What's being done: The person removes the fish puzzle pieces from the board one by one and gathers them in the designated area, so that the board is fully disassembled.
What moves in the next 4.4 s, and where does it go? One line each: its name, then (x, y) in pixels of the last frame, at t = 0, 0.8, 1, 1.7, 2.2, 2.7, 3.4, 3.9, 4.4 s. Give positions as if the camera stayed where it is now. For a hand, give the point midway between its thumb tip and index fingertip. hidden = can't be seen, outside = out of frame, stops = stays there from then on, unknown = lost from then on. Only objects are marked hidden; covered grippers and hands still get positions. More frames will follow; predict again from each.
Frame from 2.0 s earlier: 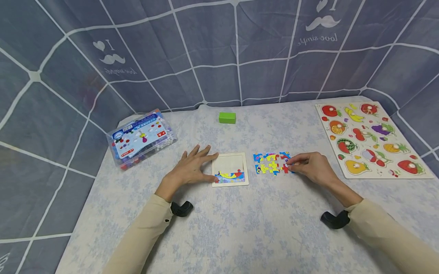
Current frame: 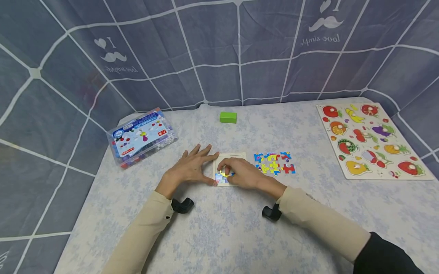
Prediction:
light blue corner puzzle piece with small red mark: (220, 178) (219, 174) (226, 173) (260, 179) (264, 182) stops
right hand: (222, 175) (217, 172) (224, 169) (257, 175) (262, 178) (262, 180) (257, 175) (232, 178) (232, 179)

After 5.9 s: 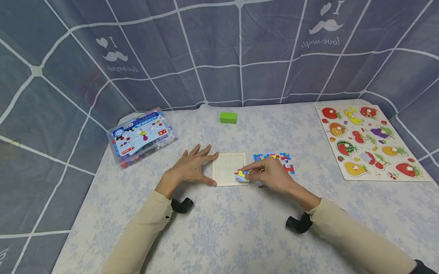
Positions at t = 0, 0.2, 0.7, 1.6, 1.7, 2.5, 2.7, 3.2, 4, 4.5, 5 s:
yellow and blue edge puzzle piece: (242, 176) (258, 177) (276, 181) (272, 183) (272, 184) hidden hidden hidden hidden (273, 182) (273, 182)
red and blue corner puzzle piece: (240, 176) (240, 176) (240, 176) (240, 176) (240, 176) (240, 176) (240, 176) (241, 176) (244, 176) (281, 180) (293, 183)
right hand: (243, 175) (258, 176) (277, 181) (276, 182) (276, 181) (239, 170) (239, 172) (239, 174) (244, 172) (279, 177) (293, 178)

